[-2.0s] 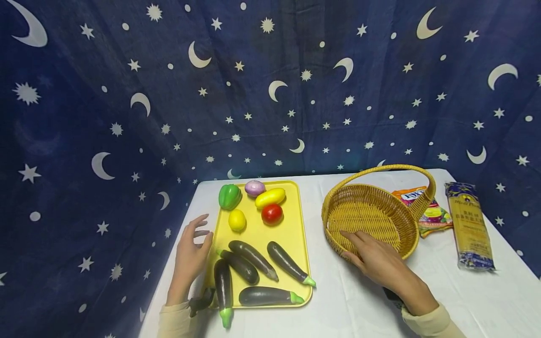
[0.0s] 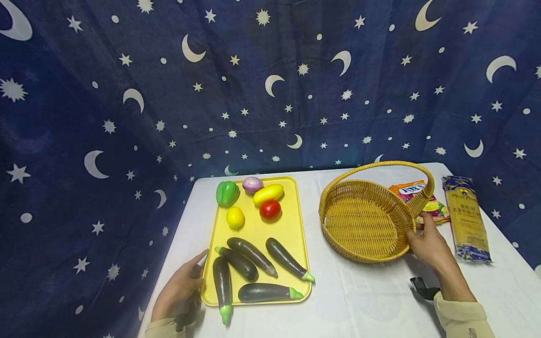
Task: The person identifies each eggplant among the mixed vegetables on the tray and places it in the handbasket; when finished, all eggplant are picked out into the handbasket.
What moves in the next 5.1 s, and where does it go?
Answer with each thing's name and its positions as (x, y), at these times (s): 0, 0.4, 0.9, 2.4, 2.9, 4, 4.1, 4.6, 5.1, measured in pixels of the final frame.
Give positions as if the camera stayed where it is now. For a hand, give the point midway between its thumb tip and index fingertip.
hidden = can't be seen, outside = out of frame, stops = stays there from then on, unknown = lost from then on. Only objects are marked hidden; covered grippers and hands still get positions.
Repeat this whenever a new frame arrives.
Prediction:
dark eggplant with green stem: (288, 260) (288, 260) (288, 260) (288, 260) (283, 256) (283, 255) (285, 254) (315, 244) (347, 222)
right hand: (420, 220) (420, 222) (416, 223) (299, 248) (280, 256) (283, 254) (286, 254) (315, 248) (347, 225)

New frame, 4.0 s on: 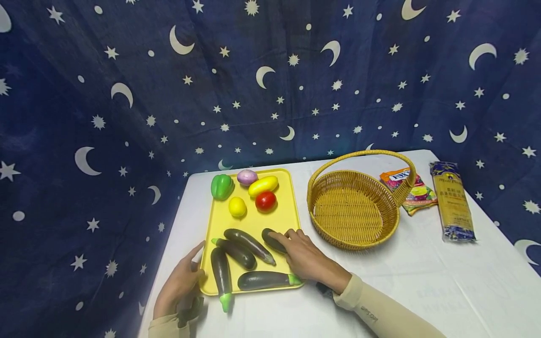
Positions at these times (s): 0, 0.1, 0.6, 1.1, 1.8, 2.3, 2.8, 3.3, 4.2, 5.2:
dark eggplant with green stem: (280, 245) (282, 244) (311, 232) (341, 209) (337, 186) (335, 189) (336, 192) (337, 194) stops
right hand: (280, 244) (283, 244) (311, 236) (341, 213) (334, 192) (332, 192) unknown

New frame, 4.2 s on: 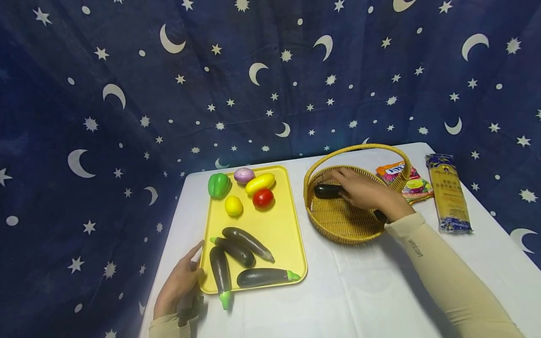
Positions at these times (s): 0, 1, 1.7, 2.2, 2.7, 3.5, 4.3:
dark eggplant with green stem: (265, 277) (265, 277) (265, 277) (265, 277) (264, 279) (270, 273) (316, 225)
right hand: (336, 187) (283, 246) (262, 266) (259, 270) (255, 280) (262, 273) (308, 230)

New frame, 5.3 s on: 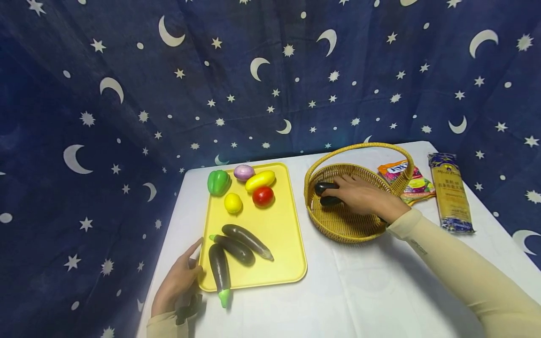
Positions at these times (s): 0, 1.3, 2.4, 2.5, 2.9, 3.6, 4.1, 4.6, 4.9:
right hand: (335, 198) (334, 195) (333, 191) (332, 194) (303, 222) (244, 225) (239, 233) stops

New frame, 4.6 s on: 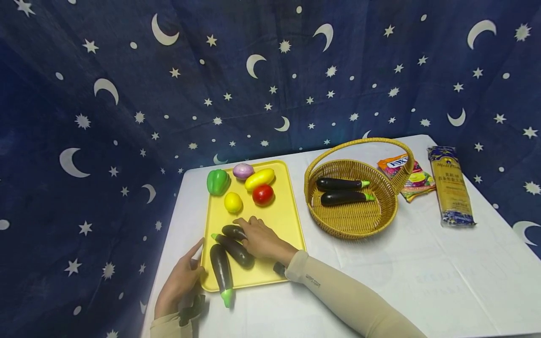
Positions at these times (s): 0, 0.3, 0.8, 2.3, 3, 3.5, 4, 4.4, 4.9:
slender dark eggplant with dull stem: (245, 238) (245, 237) (253, 232) (318, 204) (343, 207) stops
right hand: (239, 234) (239, 235) (247, 229) (308, 209) (335, 206) stops

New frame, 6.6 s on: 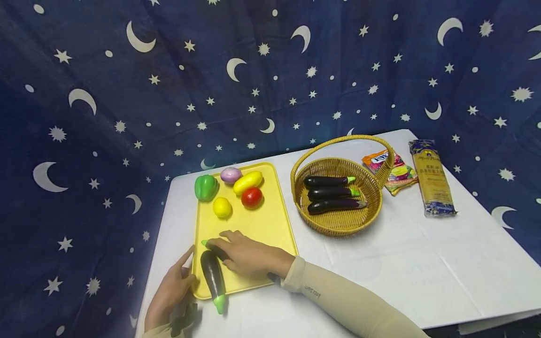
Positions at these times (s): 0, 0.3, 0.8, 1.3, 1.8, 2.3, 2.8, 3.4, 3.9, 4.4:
short dark eggplant with green stem: (223, 253) (223, 252) (224, 251) (223, 252) (223, 251) (229, 244) (247, 232) (277, 223) (314, 211) (326, 205)
dark eggplant with green stem: (213, 278) (213, 278) (213, 278) (213, 278) (213, 278) (213, 278) (231, 268) (266, 265) (286, 270) (286, 270)
right hand: (218, 253) (214, 263) (216, 265) (221, 257) (224, 257) (230, 250) (249, 235) (282, 226) (319, 216) (334, 205)

